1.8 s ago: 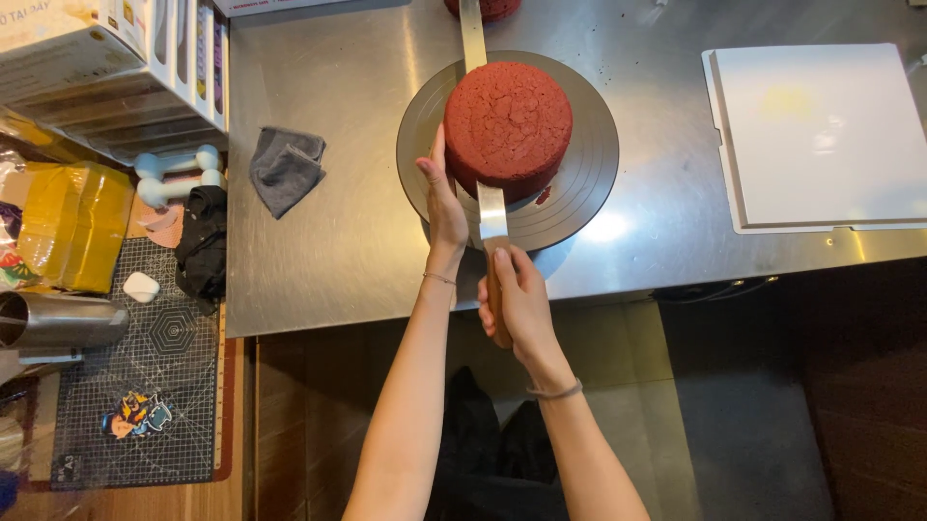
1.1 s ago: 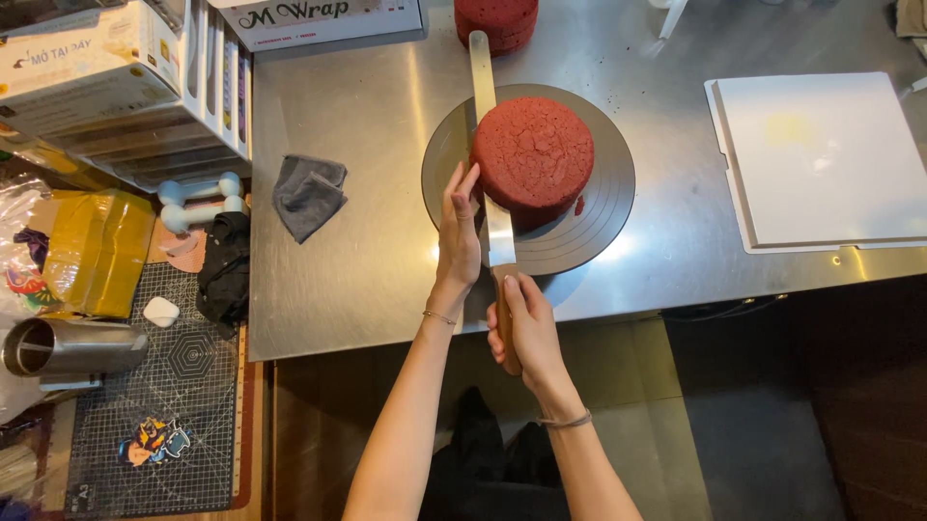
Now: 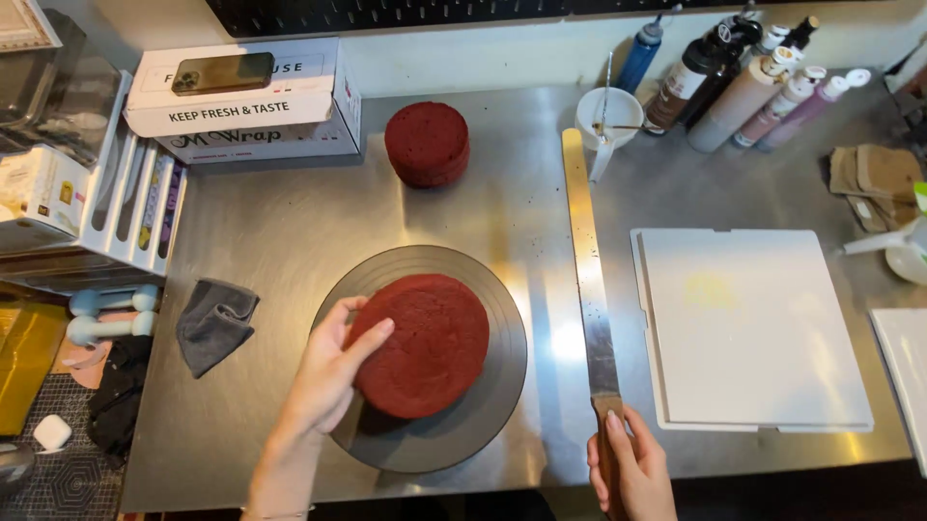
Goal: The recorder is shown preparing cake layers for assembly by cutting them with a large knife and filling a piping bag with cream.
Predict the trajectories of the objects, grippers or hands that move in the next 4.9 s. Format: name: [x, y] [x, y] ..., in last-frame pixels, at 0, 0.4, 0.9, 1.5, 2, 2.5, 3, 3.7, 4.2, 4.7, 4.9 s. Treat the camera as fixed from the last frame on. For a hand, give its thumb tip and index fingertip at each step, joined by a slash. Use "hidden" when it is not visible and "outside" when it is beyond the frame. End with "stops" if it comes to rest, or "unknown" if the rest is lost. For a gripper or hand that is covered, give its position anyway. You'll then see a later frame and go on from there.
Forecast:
long knife with wooden handle: [594, 321] [549, 289] [552, 372] [490, 424] [491, 401] [485, 394] [469, 399] [441, 436] [441, 463] [428, 468] [425, 418]
thin red cake top layer: [420, 344] [298, 191] [341, 216] stops
thick round red velvet cake: [417, 347] [417, 347] [417, 347] [417, 347] [439, 323] [431, 320] [429, 310] [434, 303] [430, 315] [435, 312] [433, 305]
round grey cake turntable: [417, 359] [417, 359] [417, 359] [417, 359] [437, 342] [433, 340] [431, 328] stops
grey cloth: [216, 323] [216, 323] [218, 301] [179, 350] [192, 360] stops
left hand: [376, 320]/[370, 297] [262, 197]/[272, 187] [223, 300]/[198, 282] [215, 387]/[205, 363] [448, 354]/[478, 313] [447, 347]/[471, 305] [450, 326]/[455, 282] [451, 310]/[436, 267] [436, 335]/[457, 298] [442, 325]/[451, 286] [442, 320]/[443, 279]
right hand: [611, 414]/[593, 403] [576, 385]/[559, 380] [517, 482]/[512, 462] outside/[459, 506] [463, 497]/[455, 475] [456, 488]/[450, 461] [440, 495]/[437, 470] outside outside outside [405, 512]/[396, 493]

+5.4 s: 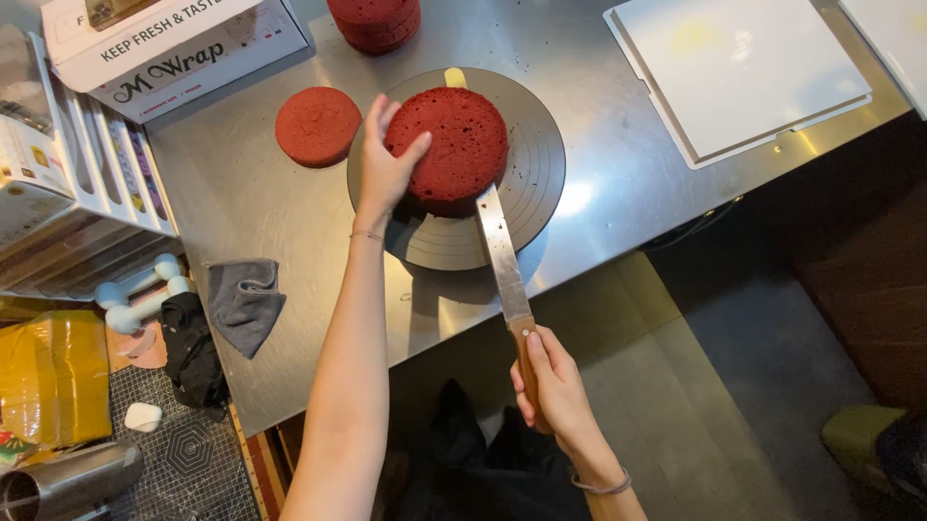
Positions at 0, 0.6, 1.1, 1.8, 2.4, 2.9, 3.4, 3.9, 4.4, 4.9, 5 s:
long knife with wooden handle: [498, 246] [477, 230] [477, 251] [456, 227] [461, 252] [436, 233] [428, 230] [392, 233] [628, 85] outside outside
left hand: [425, 136]/[385, 98] [426, 145]/[383, 118] [400, 136]/[364, 114] [404, 150]/[382, 128] [391, 143]/[382, 120] [394, 149]/[379, 128] [381, 151]/[379, 137] [401, 143]/[373, 118] [257, 223]/[326, 172] outside outside
right hand: [530, 336]/[507, 332] [501, 311]/[482, 313] [513, 345]/[491, 341] [478, 302]/[462, 307] [493, 340]/[475, 351] [459, 317]/[451, 336] [447, 305]/[437, 321] [408, 273]/[397, 292] [643, 305]/[639, 281] outside outside

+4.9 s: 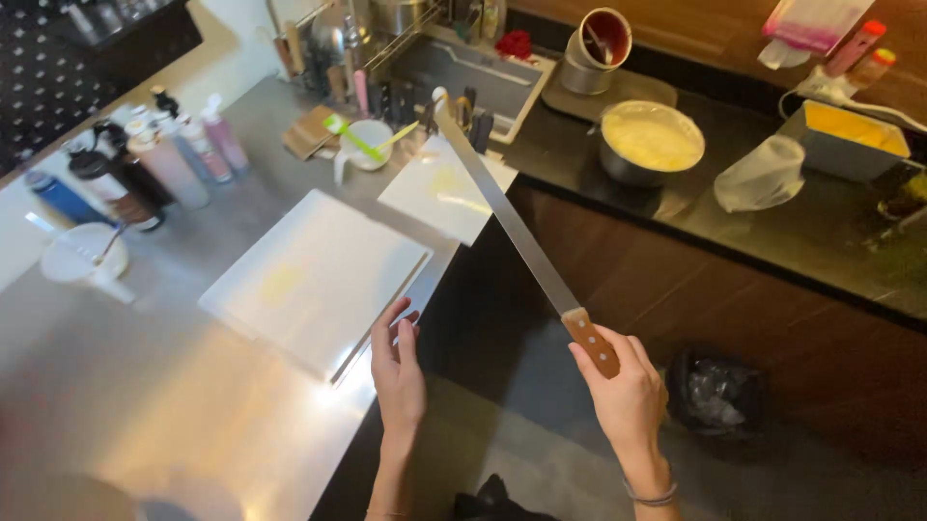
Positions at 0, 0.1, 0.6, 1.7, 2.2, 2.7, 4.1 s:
long knife with wooden handle: [524, 239] [561, 195] [580, 57] [519, 33] [481, 47] [494, 57] [497, 57]
left hand: [400, 322]/[403, 298] [437, 255]/[436, 237] outside [470, 97]/[464, 96] [485, 91]/[496, 101] [496, 108]/[498, 114] [495, 122]/[495, 127]
right hand: [574, 346]/[594, 327] [608, 281]/[625, 267] [617, 82]/[628, 84] [538, 50]/[547, 44] [511, 64]/[518, 55] [528, 71]/[533, 63] [532, 73]/[535, 64]

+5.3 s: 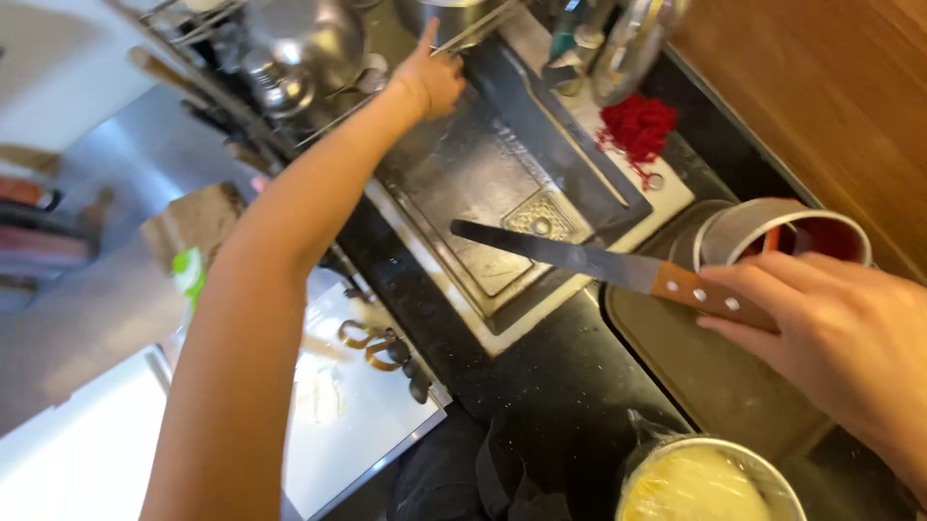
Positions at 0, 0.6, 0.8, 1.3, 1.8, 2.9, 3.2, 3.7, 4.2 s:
long knife with wooden handle: [616, 268] [402, 253] [404, 244] hidden hidden hidden hidden hidden hidden
green silicone spatula: [190, 278] [190, 278] [190, 278] [190, 278] hidden hidden [702, 486] outside outside
left hand: [467, 110]/[465, 76] [187, 190]/[167, 173] [218, 207]/[206, 193] [263, 182]/[229, 179] [234, 187]/[220, 178] unknown
right hand: [697, 320]/[704, 277] [476, 251]/[462, 211] [478, 226]/[437, 191] [330, 270]/[326, 266] [373, 290]/[364, 277] outside outside outside outside

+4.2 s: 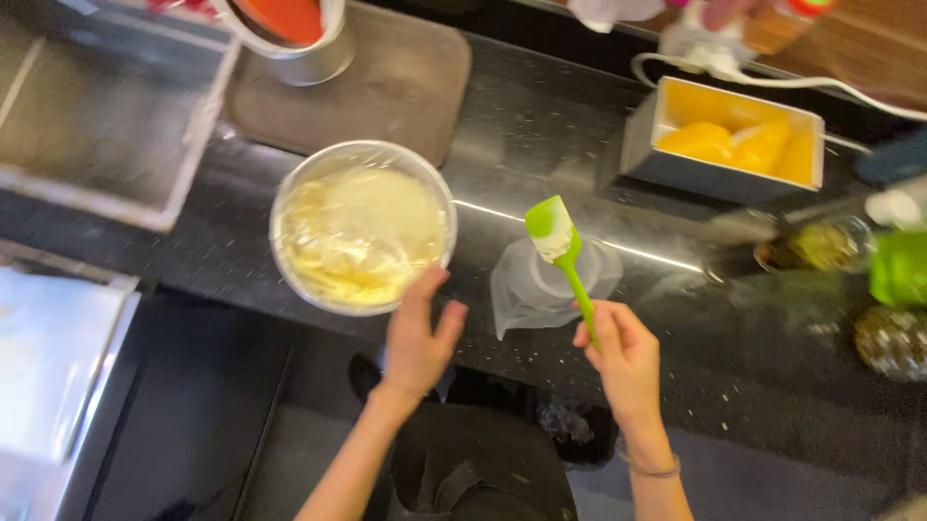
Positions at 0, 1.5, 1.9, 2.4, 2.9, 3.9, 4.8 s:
green silicone spatula: [566, 263] [222, 259] [245, 284] [260, 292] [603, 282] [743, 269] [292, 282]
clear piping bag over a cup: [547, 279] [547, 279] [547, 279] [547, 279] [547, 279] [612, 253] [534, 287]
left hand: [450, 304]/[431, 268] [253, 298]/[286, 280] [252, 299]/[290, 278] [252, 304]/[301, 282] [516, 343]/[507, 277] [602, 286]/[579, 214] [317, 326]/[334, 305]
right hand: [588, 312]/[572, 307] [397, 295]/[376, 275] [371, 288]/[378, 285] [390, 300]/[394, 295] [677, 293]/[689, 286] [713, 296]/[705, 270] [424, 304]/[417, 285]

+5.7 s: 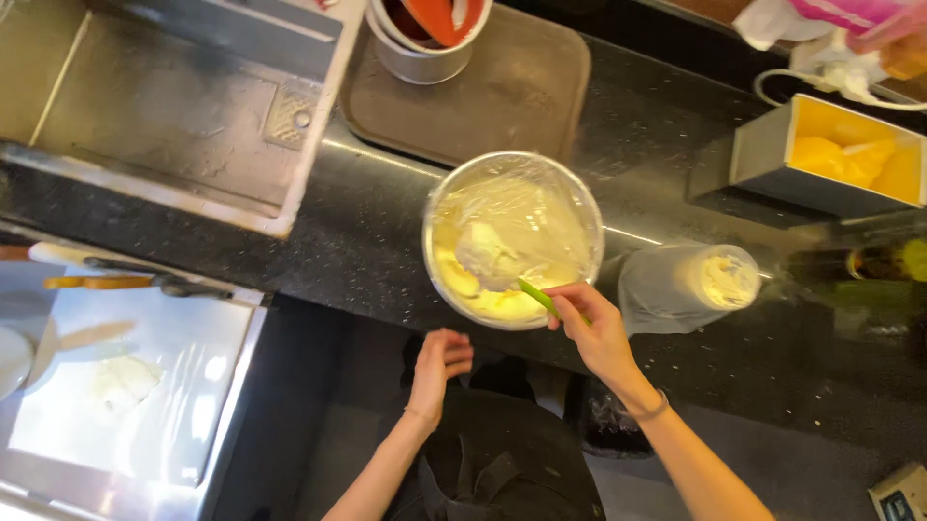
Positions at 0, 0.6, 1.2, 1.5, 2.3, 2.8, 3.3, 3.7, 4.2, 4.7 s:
green silicone spatula: [521, 285] [755, 258] [887, 253] [589, 285] [522, 318] [538, 317] [772, 248] [786, 274] [597, 288] [549, 297]
clear piping bag over a cup: [690, 285] [728, 243] [709, 251] [700, 287] [700, 287] [700, 287] [714, 246] [723, 243] [705, 274] [705, 274]
left hand: [449, 338]/[465, 337] [721, 279]/[695, 196] [695, 293]/[659, 230] [526, 337]/[545, 336] [468, 319]/[509, 323] [480, 326]/[522, 335] [710, 285]/[679, 207] [724, 278]/[692, 194] [501, 318]/[546, 316] [467, 320]/[518, 325]
right hand: [558, 304]/[547, 299] [774, 284]/[777, 275] [926, 288]/outside [651, 304]/[645, 287] [552, 319]/[552, 315] [576, 332]/[565, 325] [790, 289]/[797, 279] [817, 307]/[826, 292] [668, 311]/[659, 290] [584, 299]/[585, 293]

